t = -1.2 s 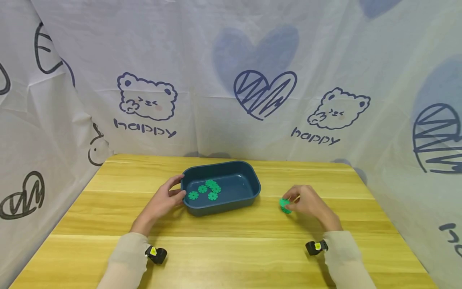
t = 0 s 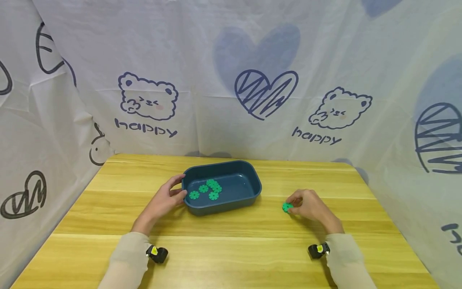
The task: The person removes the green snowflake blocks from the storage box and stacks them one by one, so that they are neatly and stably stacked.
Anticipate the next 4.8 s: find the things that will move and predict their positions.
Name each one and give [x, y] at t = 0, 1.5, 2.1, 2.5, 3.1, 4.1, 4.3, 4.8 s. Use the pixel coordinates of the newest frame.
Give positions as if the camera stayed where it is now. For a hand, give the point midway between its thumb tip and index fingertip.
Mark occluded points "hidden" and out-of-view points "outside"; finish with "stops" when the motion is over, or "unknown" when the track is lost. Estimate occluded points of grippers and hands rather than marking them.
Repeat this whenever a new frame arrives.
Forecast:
right hand: [283, 204] [282, 204] [280, 196] [259, 185] [228, 184] [216, 189] stops

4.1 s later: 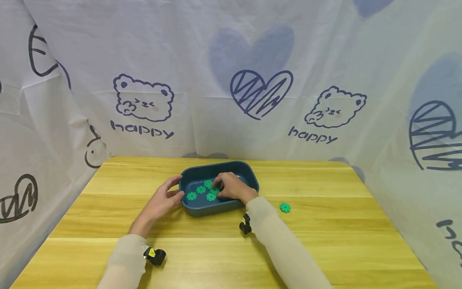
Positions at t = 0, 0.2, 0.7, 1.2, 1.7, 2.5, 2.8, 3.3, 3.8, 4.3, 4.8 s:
green snowflake block: [215, 190] [215, 191] [216, 192] [221, 188] [240, 189] [268, 190] [274, 193] [281, 201] [302, 228] stops
right hand: [213, 189] [213, 189] [213, 189] [220, 186] [237, 187] [266, 188] [273, 191] [278, 198] [280, 202] [286, 202] [295, 214]

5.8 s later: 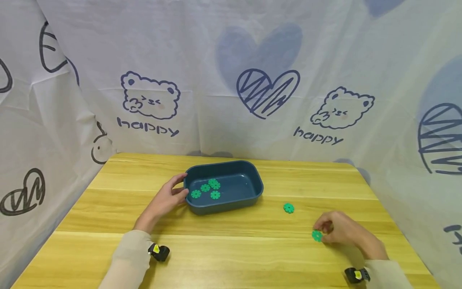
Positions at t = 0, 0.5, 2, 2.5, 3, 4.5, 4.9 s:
green snowflake block: [318, 235] [315, 232] [290, 206] stops
right hand: [312, 232] [307, 229] [286, 203] [285, 203] [285, 204] [258, 188] [235, 187]

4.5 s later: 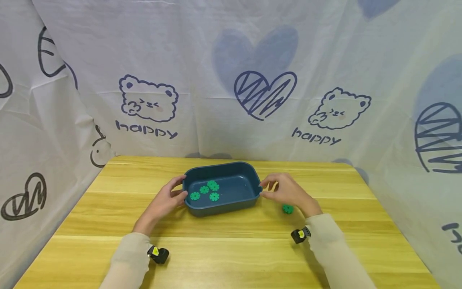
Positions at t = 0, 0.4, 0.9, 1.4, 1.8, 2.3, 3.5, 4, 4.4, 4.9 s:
green snowflake block: [214, 197] [214, 197] [214, 197] [215, 197] [216, 197] [220, 195] [230, 189] [252, 192] [269, 194] [284, 200]
right hand: [257, 189] [234, 188] [218, 191] [213, 195] [212, 195] [216, 193] [227, 187] [248, 190] [265, 192] [279, 198]

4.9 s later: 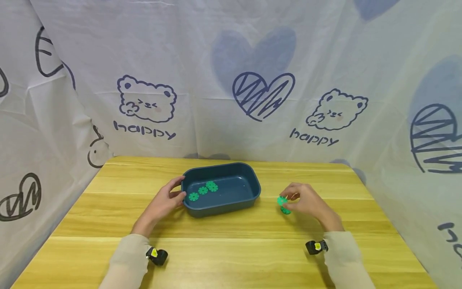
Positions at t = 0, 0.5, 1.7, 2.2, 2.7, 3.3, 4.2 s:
right hand: [277, 198] [282, 201] [281, 205] [281, 204] [281, 204] [277, 199] [237, 185]

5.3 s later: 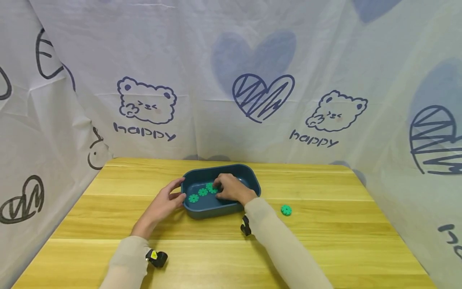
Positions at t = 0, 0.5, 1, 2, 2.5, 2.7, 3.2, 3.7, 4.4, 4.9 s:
green snowflake block: [214, 189] [212, 194] [213, 191] [238, 189] [249, 190] [255, 190] [266, 193] [276, 199] [285, 205] [286, 207]
right hand: [213, 189] [211, 190] [213, 188] [236, 187] [246, 189] [252, 190] [263, 193] [273, 198] [282, 203] [283, 204]

